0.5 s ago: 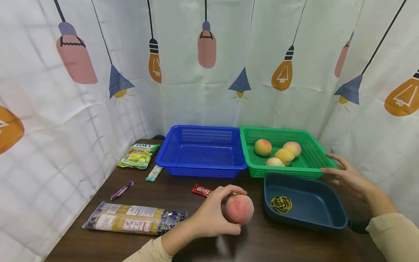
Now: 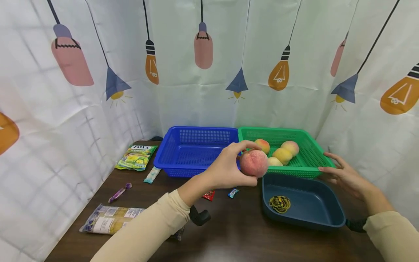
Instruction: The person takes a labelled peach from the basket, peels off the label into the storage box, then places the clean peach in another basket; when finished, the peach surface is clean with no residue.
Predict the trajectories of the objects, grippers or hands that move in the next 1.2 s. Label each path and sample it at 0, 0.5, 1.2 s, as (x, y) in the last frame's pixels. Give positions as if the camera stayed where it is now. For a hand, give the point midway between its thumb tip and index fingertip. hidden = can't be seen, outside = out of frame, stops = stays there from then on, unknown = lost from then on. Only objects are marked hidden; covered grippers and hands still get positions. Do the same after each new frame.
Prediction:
pink peach: (254, 164) (261, 148) (261, 149)
left hand: (255, 167) (260, 149) (257, 150)

